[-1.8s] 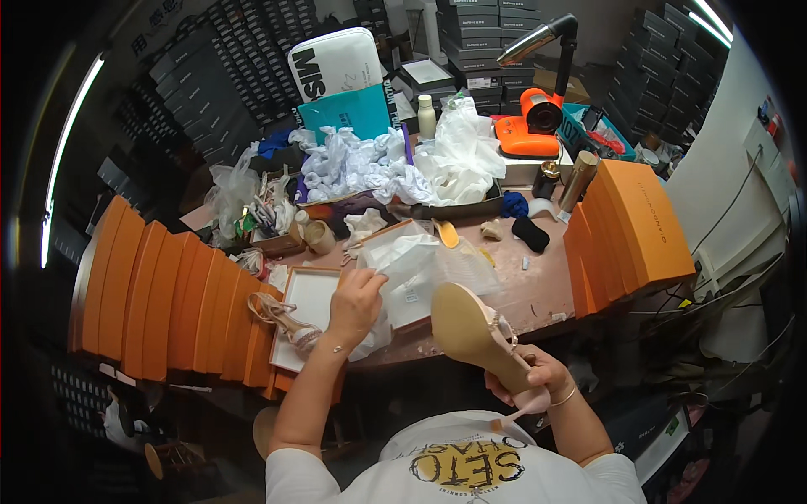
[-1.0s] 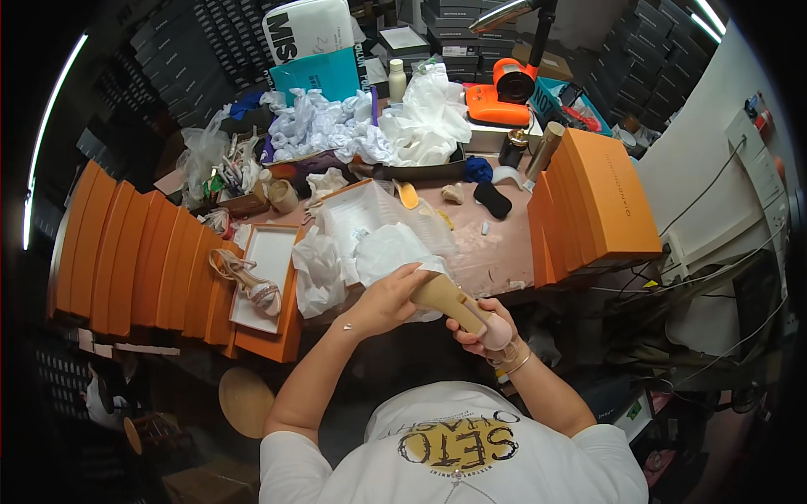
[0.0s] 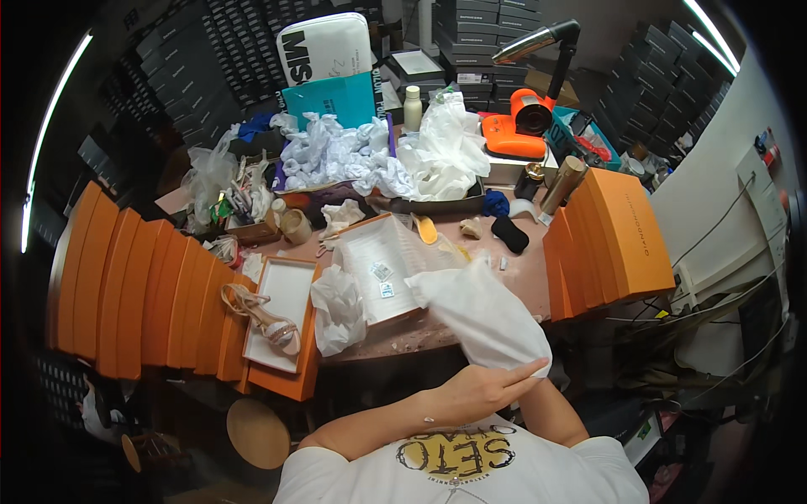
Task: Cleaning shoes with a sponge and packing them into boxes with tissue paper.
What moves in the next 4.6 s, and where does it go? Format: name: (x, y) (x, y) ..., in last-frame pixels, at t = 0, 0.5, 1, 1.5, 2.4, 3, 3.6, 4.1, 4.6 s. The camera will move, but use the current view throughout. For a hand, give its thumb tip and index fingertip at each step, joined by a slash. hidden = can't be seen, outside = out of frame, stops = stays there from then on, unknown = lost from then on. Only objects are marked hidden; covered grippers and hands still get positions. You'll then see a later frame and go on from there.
pink high-heeled sandal: (262, 321) (262, 321) (262, 321) (262, 321) (247, 312) (385, 225) (397, 288) (398, 282) (404, 276)
white shoe dust bag: (485, 315) (462, 273) (375, 232) (419, 222) (337, 281) (337, 281) hidden hidden hidden
white shoe dust bag: (337, 309) (337, 309) (337, 309) (337, 309) (337, 341) (305, 292) (364, 241) (353, 258) (366, 252)
left hand: (506, 386)/(533, 370) (470, 373)/(479, 338) (374, 261)/(369, 255) (380, 291)/(363, 255) (346, 358)/(334, 348) (297, 297)/(290, 283) (353, 247)/(354, 239) (344, 261)/(344, 250) (354, 233)/(358, 231)
right hand: (487, 323)/(484, 298) (454, 295)/(451, 274) (424, 282)/(412, 265) (415, 242)/(418, 236) (279, 326)/(257, 327) (395, 252)/(380, 227) (409, 280)/(391, 299) (424, 272)/(394, 291) (429, 269)/(396, 284)

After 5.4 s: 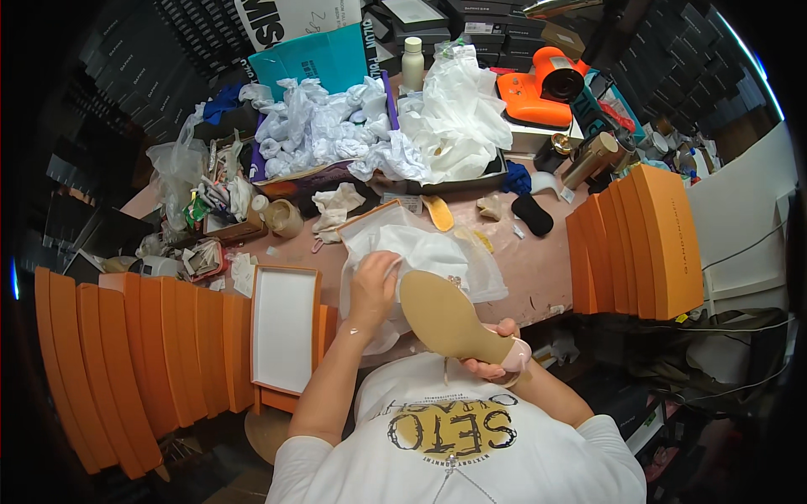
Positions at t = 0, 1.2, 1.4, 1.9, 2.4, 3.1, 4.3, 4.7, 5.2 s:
pink high-heeled sandal: (460, 328) (381, 282) (392, 286) (395, 312) (389, 311) (393, 300) (410, 280) (417, 304) (405, 284)
small white and yellow cleaning sponge: (489, 207) (449, 217) (435, 271) (397, 325) (401, 325) (444, 290) (458, 258) (408, 273) (450, 224)
left hand: (403, 276)/(403, 263) (350, 287)/(393, 274) (356, 289)/(404, 276) (364, 323)/(405, 314) (359, 325)/(404, 313) (360, 320)/(418, 318) (436, 331)/(437, 314) (438, 342)/(438, 334) (433, 330)/(431, 318)
right hand: (501, 323)/(453, 341) (447, 219)/(442, 212) (445, 277)/(439, 267) (409, 331)/(410, 325) (409, 321)/(414, 312) (438, 300)/(439, 287) (458, 269)/(460, 263) (414, 289)/(425, 282) (448, 226)/(450, 229)

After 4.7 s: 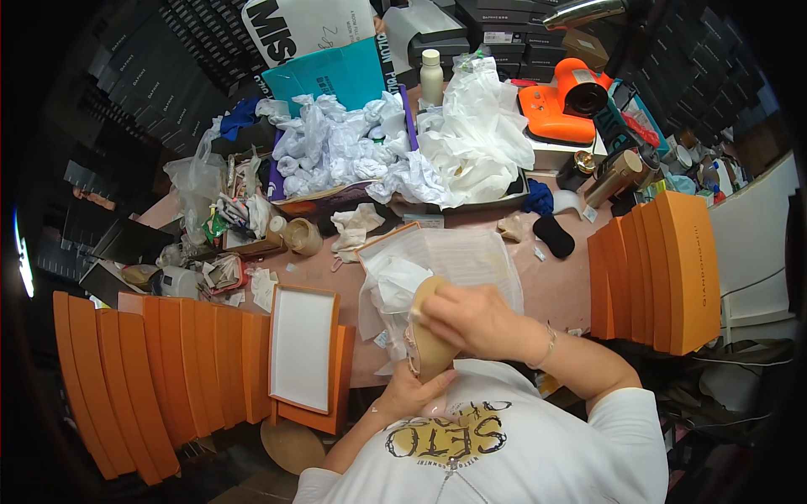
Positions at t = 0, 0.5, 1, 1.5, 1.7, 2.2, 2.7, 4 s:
pink high-heeled sandal: (430, 338) (417, 321) (394, 309) (407, 322) (397, 315) (432, 311) (537, 313) (478, 291)
white shoe dust bag: (397, 283) (397, 283) (397, 283) (397, 283) (397, 283) (397, 283) (419, 310) (410, 289)
small white and yellow cleaning sponge: (421, 309) (466, 255) (474, 287) (451, 234) (480, 212) (485, 231) stops
left hand: (449, 374)/(450, 365) (444, 364)/(443, 352) (349, 305)/(405, 297) (371, 304)/(415, 298) (362, 302)/(399, 287) (414, 301)/(440, 297) (433, 352)/(426, 339) (375, 287)/(368, 271)
right hand: (426, 327)/(437, 320) (463, 259)/(466, 261) (468, 289)/(465, 289) (449, 244)/(450, 232) (473, 223)/(476, 199) (471, 308)/(430, 311) (571, 355)/(533, 308) (509, 296)/(475, 286)

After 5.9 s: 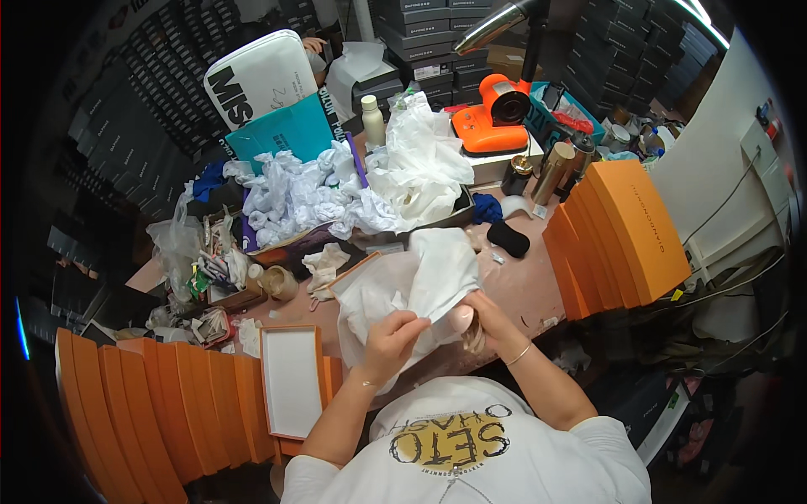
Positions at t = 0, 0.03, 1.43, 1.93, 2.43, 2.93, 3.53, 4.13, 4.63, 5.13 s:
white shoe dust bag: (439, 273) (446, 277) (550, 275) (550, 275) (546, 272) (502, 283) (358, 307) (356, 323) (374, 320) (368, 309)
white ribbed tissue paper: (376, 302) (376, 302) (365, 331) (411, 309) (406, 302) (409, 293) stops
left hand: (418, 330)/(426, 320) (428, 334)/(436, 325) (328, 384)/(336, 374) (396, 357)/(371, 334) (401, 331)/(392, 312) (479, 297)/(503, 305) (362, 323)/(368, 310) (353, 323)/(336, 282) (373, 335)/(362, 320) (370, 407)/(364, 397)
right hand: (461, 298)/(452, 297) (460, 301)/(452, 296) (402, 332)/(392, 304) (499, 300)/(495, 274) (564, 306)/(568, 288) (455, 333)/(452, 321) (393, 344)/(384, 321) (410, 356)/(393, 321) (413, 327)/(401, 299) (466, 365)/(457, 359)

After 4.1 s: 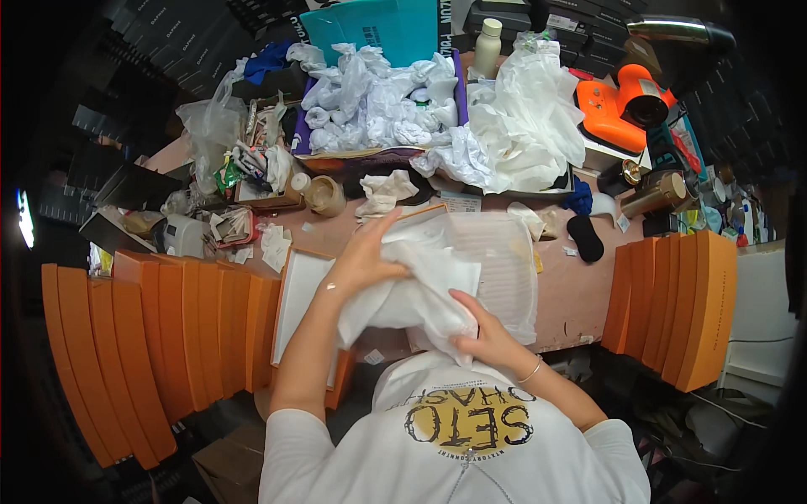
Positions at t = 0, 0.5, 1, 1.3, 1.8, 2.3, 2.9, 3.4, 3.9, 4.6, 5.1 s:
white shoe dust bag: (414, 287) (428, 279) (429, 269) (429, 269) (429, 269) hidden hidden hidden hidden hidden hidden
orange shoebox base: (422, 265) (422, 265) (422, 265) (422, 265) (422, 265) (422, 265) (422, 265) (425, 281) (719, 341) (723, 339) (725, 334)
orange shoebox lid: (300, 309) (300, 309) (300, 309) (300, 309) (300, 309) (315, 311) (453, 282) (427, 277) (729, 339) (744, 339) (744, 333)
white ribbed tissue paper: (489, 271) (489, 271) (489, 271) (489, 271) (464, 269) (431, 267) hidden hidden hidden hidden hidden
small white desiccant packet: hidden hidden (383, 354) (422, 303) hidden hidden hidden hidden hidden hidden hidden
left hand: (405, 277)/(399, 223) (418, 291)/(410, 267) (381, 352)/(378, 341) (414, 297)/(410, 288) (452, 259)/(435, 254) (354, 320)/(329, 305) (421, 308)/(409, 294) (408, 304)/(412, 302) (669, 353)/(671, 316) (548, 346)/(556, 344) (549, 358)/(555, 359)
right hand: (456, 339)/(452, 291) (465, 299)/(464, 263) (501, 359)/(494, 347) (515, 345)/(513, 339) (447, 323)/(451, 286) (428, 311)/(422, 279) (480, 287)/(492, 260) (451, 299)/(464, 273) (707, 415)/(737, 380) (686, 373)/(707, 362) (706, 361)/(705, 359)

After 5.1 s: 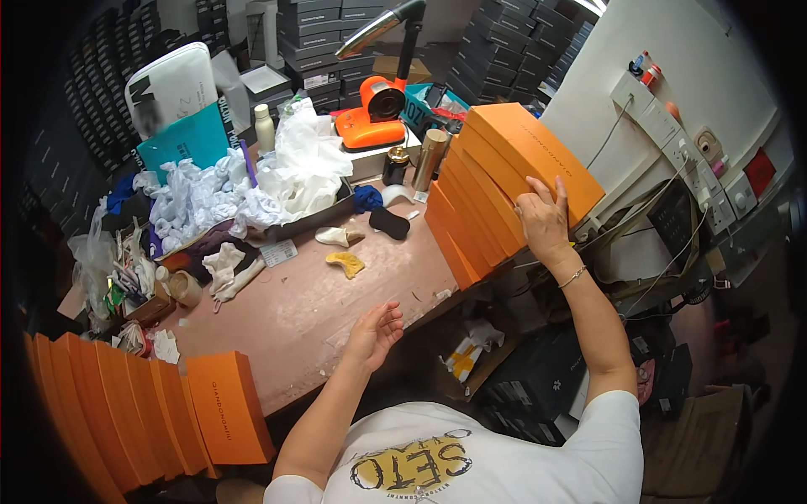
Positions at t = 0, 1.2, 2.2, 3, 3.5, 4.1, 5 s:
orange shoebox base: (230, 411) (228, 413) (272, 299) stops
orange shoebox lid: (232, 406) (232, 408) (249, 362) (232, 358) stops
white ribbed tissue paper: hidden hidden (294, 313) (282, 300) (349, 270) (303, 299) (278, 333)
shoe wrapped in white dust bag: hidden hidden hidden hidden hidden (300, 285) (352, 270)
left hand: (385, 303)/(395, 303) (227, 449)/(217, 451) (225, 385)/(230, 385) (307, 357)/(305, 358) (317, 329)/(316, 313) (261, 339)/(252, 333) (223, 371)/(226, 371)
right hand: (524, 205)/(522, 205) (295, 412)/(289, 392) (270, 400)/(263, 392) (323, 307)/(322, 300) (318, 329)/(314, 329) (283, 332)/(273, 308) (354, 267)/(346, 237)

